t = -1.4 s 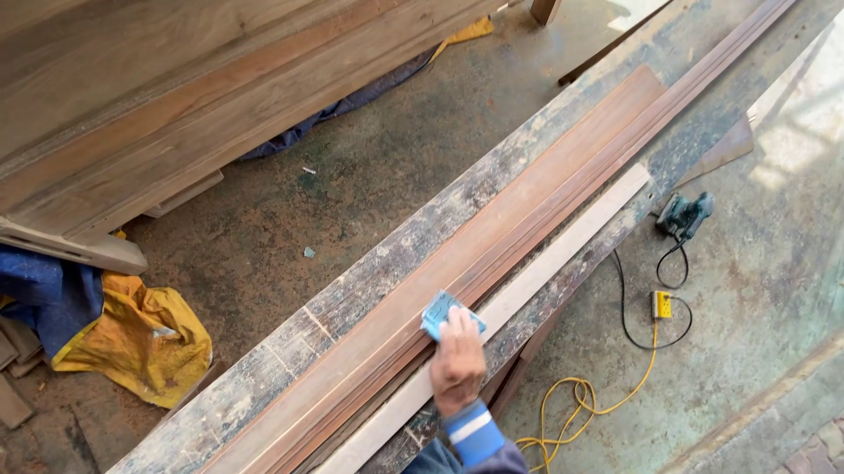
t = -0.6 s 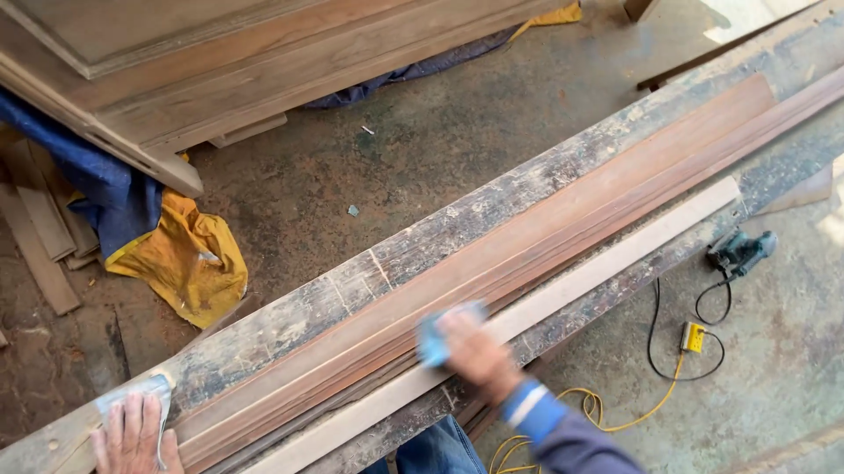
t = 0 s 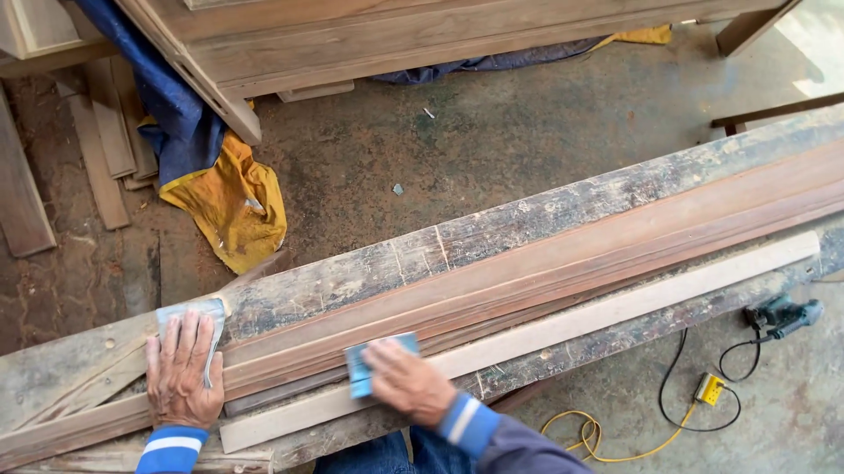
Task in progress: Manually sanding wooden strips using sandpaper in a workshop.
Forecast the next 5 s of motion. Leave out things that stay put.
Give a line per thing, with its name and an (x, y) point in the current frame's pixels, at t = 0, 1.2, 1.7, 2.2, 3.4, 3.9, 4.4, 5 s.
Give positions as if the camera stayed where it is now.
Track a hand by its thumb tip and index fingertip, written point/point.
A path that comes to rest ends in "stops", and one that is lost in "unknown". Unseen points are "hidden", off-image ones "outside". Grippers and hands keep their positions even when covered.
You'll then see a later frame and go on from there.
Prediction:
blue folded sandpaper: (378, 363) (339, 364) (228, 410) (243, 403) (557, 291) (619, 277) (687, 251) (747, 213)
whitish-gray folded sandpaper: (193, 332) (189, 336) (155, 347) (160, 349) (426, 241) stops
left hand: (220, 355)/(209, 317) (220, 354)/(202, 317) (161, 364)/(170, 321) (169, 367)/(170, 326) (448, 274)/(441, 232) stops
right hand: (404, 378)/(396, 373) (357, 382)/(346, 375) (247, 430)/(236, 422) (267, 421)/(255, 413) (569, 305)/(567, 294) (631, 289)/(627, 276) (680, 258)/(678, 252) (712, 225)/(703, 222)

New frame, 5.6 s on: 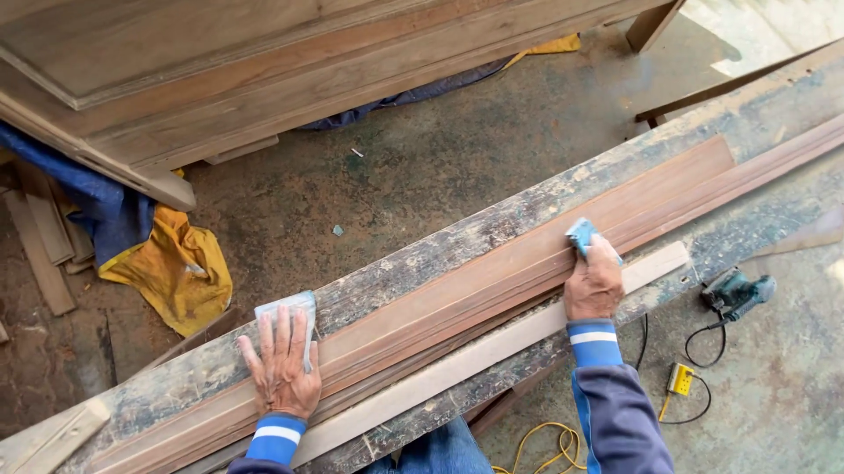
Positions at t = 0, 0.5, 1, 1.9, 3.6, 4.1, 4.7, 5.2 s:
blue folded sandpaper: (588, 241) (578, 246) (501, 277) (370, 341) (285, 389) (309, 387) (553, 268) (686, 192)
whitish-gray folded sandpaper: (287, 324) (286, 324) (282, 328) (157, 383) (150, 384) (274, 328) (399, 272) (371, 279)
left hand: (314, 344)/(300, 309) (312, 345)/(297, 310) (309, 350)/(292, 312) (193, 401)/(163, 372) (190, 402)/(159, 375) unknown
right hand: (559, 262)/(552, 267) (545, 261)/(543, 266) (490, 292)/(489, 283) (371, 355)/(369, 346) (308, 392)/(303, 379) (334, 388)/(334, 378) (538, 285)/(541, 269) (667, 209)/(657, 218)

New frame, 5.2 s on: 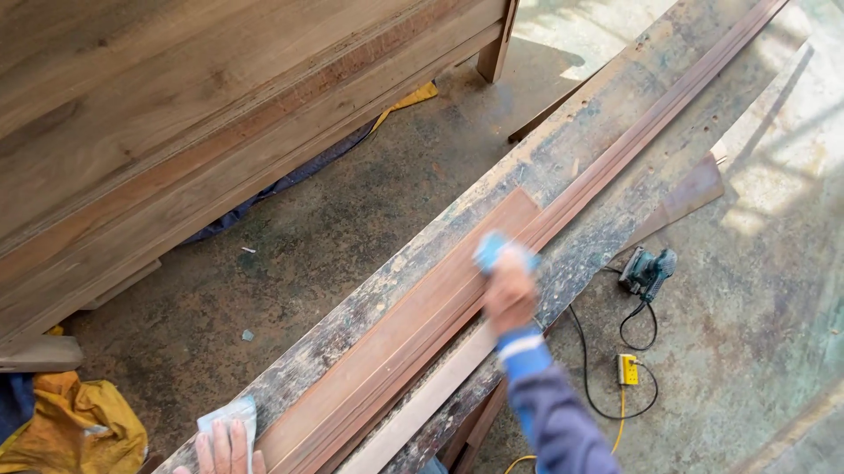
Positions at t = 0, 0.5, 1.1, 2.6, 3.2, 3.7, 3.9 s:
blue folded sandpaper: (502, 254) (521, 231) (428, 317) (409, 350) (426, 326) (408, 341) (404, 339)
right hand: (490, 275)/(487, 284) (505, 253)/(503, 268) (427, 324)/(430, 325) (425, 334)/(425, 329) (427, 337)/(419, 332) (409, 353)/(405, 342) (410, 355)/(403, 338)

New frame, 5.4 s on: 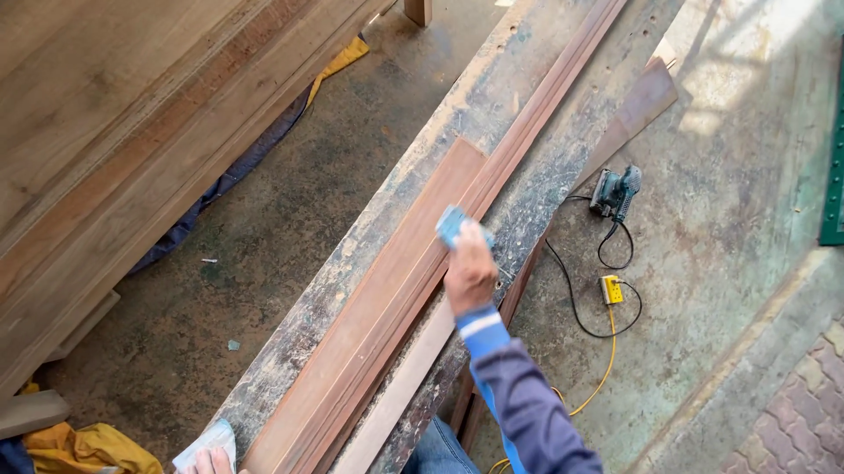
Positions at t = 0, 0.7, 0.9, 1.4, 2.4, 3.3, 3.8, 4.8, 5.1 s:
blue folded sandpaper: (460, 230) (353, 414) (409, 320) (396, 306) (339, 377) outside (375, 336) (418, 262) (498, 142)
whitish-gray folded sandpaper: hidden (210, 463) (215, 463) (215, 472) outside outside (289, 366) (296, 352) (294, 353)
right hand: (416, 279)/(417, 272) (372, 409)/(368, 405) (410, 347)/(396, 335) (398, 326)/(386, 320) (331, 397)/(328, 397) outside (387, 334)/(383, 330) (431, 246)/(427, 239) (483, 173)/(480, 172)

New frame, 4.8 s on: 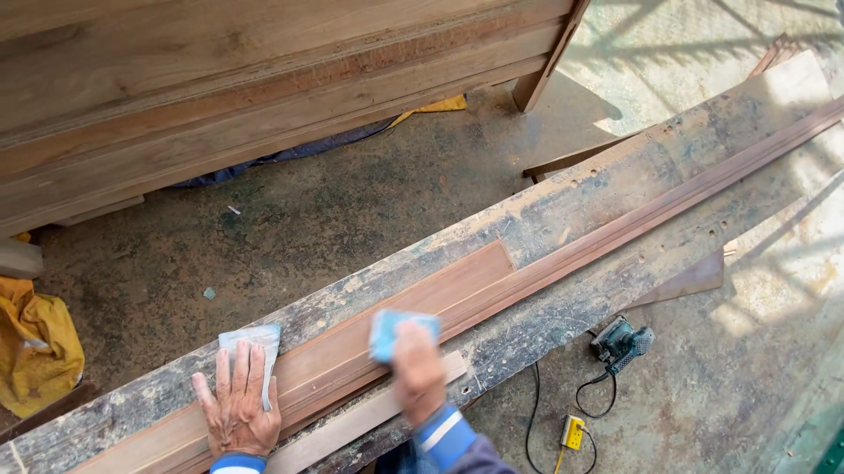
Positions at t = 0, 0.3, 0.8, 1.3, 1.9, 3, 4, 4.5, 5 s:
blue folded sandpaper: (401, 336) (527, 268) (491, 284) (470, 289) (361, 371) (405, 324) (248, 424) (301, 391) (330, 374)
whitish-gray folded sandpaper: (251, 357) (249, 357) (249, 362) (250, 362) (249, 363) outside (167, 466) (178, 428) (173, 465)
left hand: (271, 380)/(257, 346) (271, 382)/(256, 348) (272, 384)/(255, 350) (274, 385)/(254, 350) (273, 387)/(254, 352) outside/(178, 473) outside outside/(382, 472) outside
right hand: (420, 327)/(420, 319) (500, 287)/(497, 284) (470, 308)/(468, 296) (458, 308)/(457, 297) (379, 372)/(375, 359) (395, 335)/(402, 324) (252, 429)/(257, 412) (304, 392)/(312, 382) (320, 384)/(326, 377)

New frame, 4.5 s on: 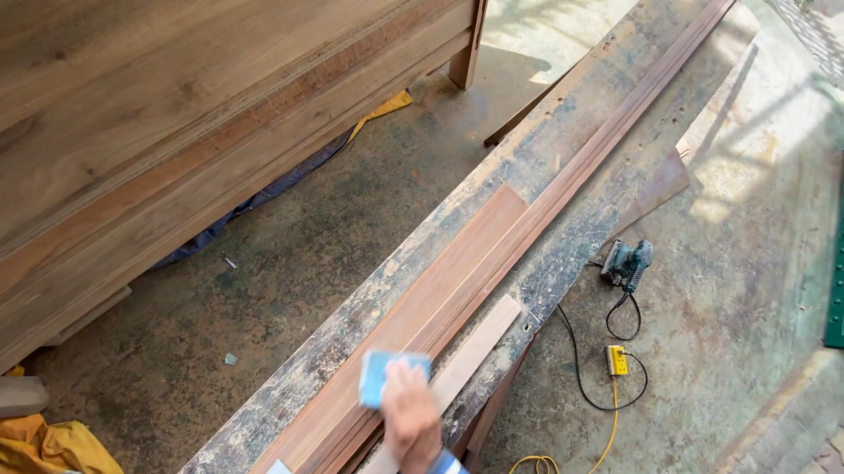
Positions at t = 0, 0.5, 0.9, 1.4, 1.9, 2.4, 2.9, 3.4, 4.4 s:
blue folded sandpaper: (392, 379) (411, 355) (438, 322) (315, 462) outside outside outside outside (342, 433)
whitish-gray folded sandpaper: (278, 469) outside outside outside outside outside outside outside outside
left hand: (460, 450)/(486, 435) outside outside outside outside outside outside outside outside
right hand: (396, 378)/(398, 368) (405, 367)/(408, 360) (432, 334)/(435, 332) (323, 470)/(323, 473) (331, 470)/(341, 460) outside outside outside (343, 446)/(341, 438)

